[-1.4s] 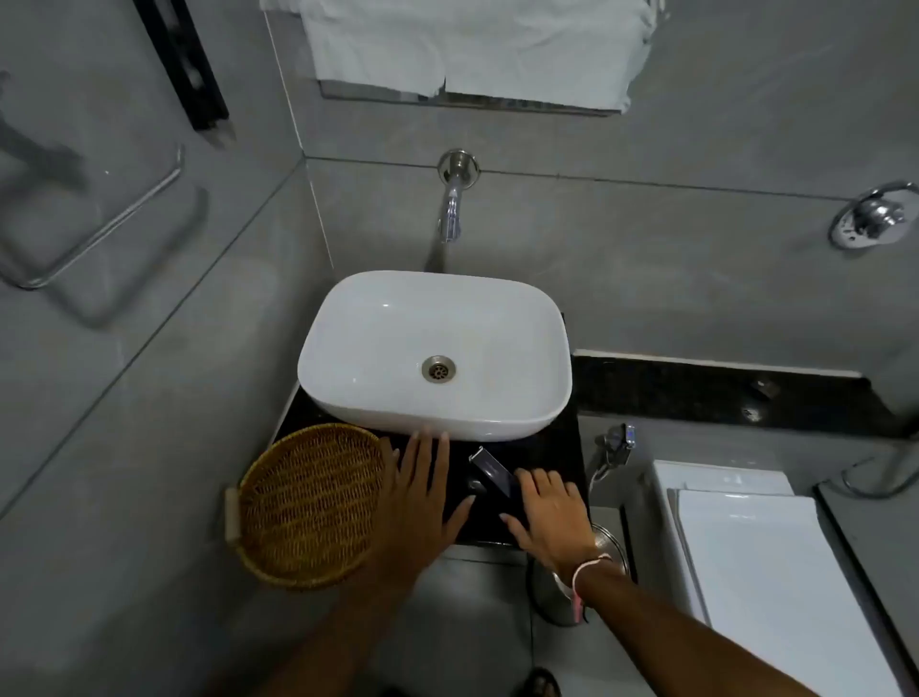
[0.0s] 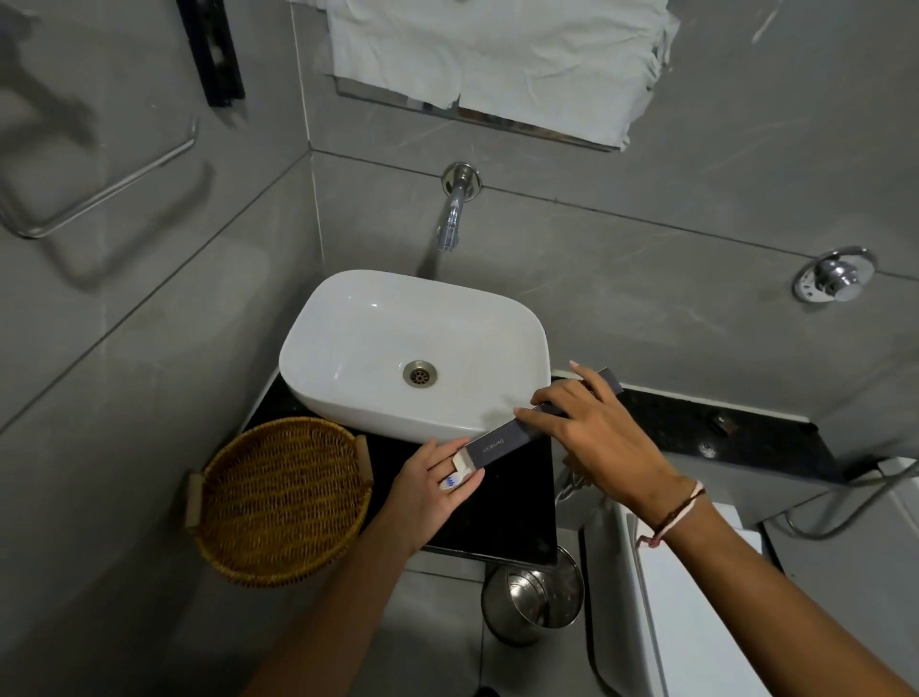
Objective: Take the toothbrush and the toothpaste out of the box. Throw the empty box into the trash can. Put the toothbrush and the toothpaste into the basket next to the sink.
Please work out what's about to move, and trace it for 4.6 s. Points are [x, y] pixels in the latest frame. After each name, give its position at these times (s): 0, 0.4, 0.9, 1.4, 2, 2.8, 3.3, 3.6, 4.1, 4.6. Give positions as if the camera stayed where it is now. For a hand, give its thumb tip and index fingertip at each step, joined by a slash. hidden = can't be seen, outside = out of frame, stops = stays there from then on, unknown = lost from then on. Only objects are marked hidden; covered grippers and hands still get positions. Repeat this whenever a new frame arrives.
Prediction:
long dark gray box: [538, 420] [543, 409] [562, 449] [632, 584] [571, 587] [529, 595] [529, 595] hidden hidden hidden
white toothbrush: [454, 480] [450, 486] [471, 467] [552, 478] [619, 446] [615, 462] [534, 465] [430, 451] [370, 451] [309, 457]
small red and blue toothpaste tube: hidden [449, 472] [447, 470] [516, 480] [596, 448] [590, 463] [507, 446] [374, 411] [249, 451] [221, 478]
left hand: [451, 447]/[467, 439] [445, 447]/[466, 453] [452, 466]/[455, 461] [528, 486]/[530, 472] [609, 454]/[609, 441] [603, 470]/[606, 454] [519, 460]/[524, 441] [384, 423]/[384, 403] [268, 455]/[234, 414] [232, 488]/[215, 452]
right hand: [562, 446]/[524, 407] [576, 429]/[526, 396] [595, 470]/[574, 436] [635, 600]/[649, 586] [579, 571]/[589, 564] [596, 555]/[631, 505] [546, 480]/[540, 461] [461, 479]/[466, 483] [384, 480]/[376, 474] [312, 483]/[301, 482]

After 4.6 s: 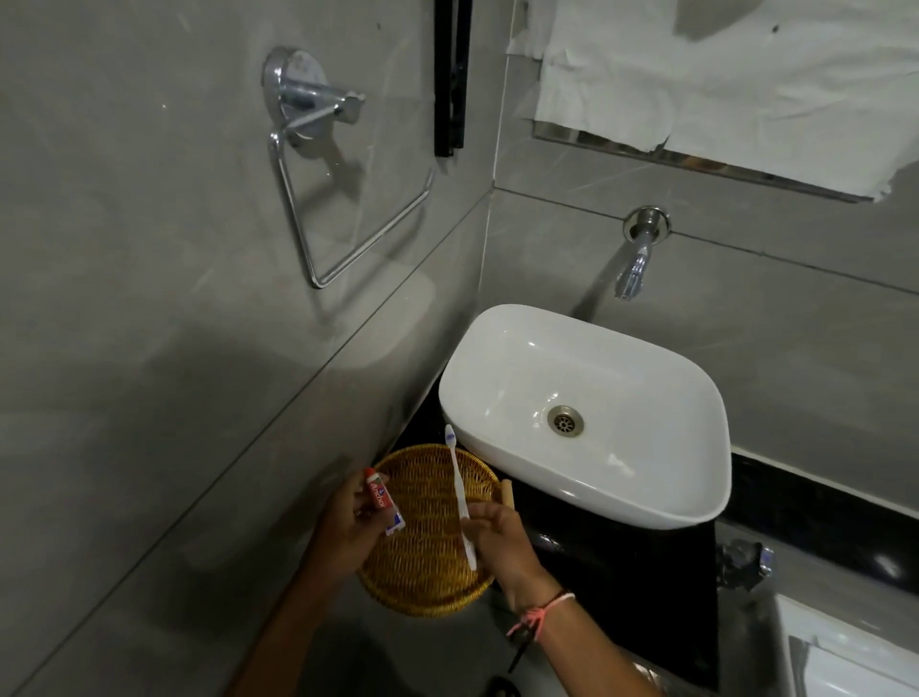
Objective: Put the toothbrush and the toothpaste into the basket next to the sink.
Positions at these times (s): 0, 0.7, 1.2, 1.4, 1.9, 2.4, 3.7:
white toothbrush: [461, 496] [444, 484] stops
small red and blue toothpaste tube: [383, 499] [406, 494] [413, 502] stops
left hand: [391, 511]/[380, 472] [411, 491]/[408, 502] [415, 498]/[408, 496] [418, 496]/[409, 499] [415, 494]/[405, 492] [416, 505]/[406, 495] [415, 503]/[409, 487]
right hand: [462, 524]/[450, 520] [448, 508]/[449, 499] [455, 503]/[455, 500] [457, 503]/[451, 503] [433, 503]/[443, 500] [440, 508]/[444, 507] [441, 501]/[445, 502]

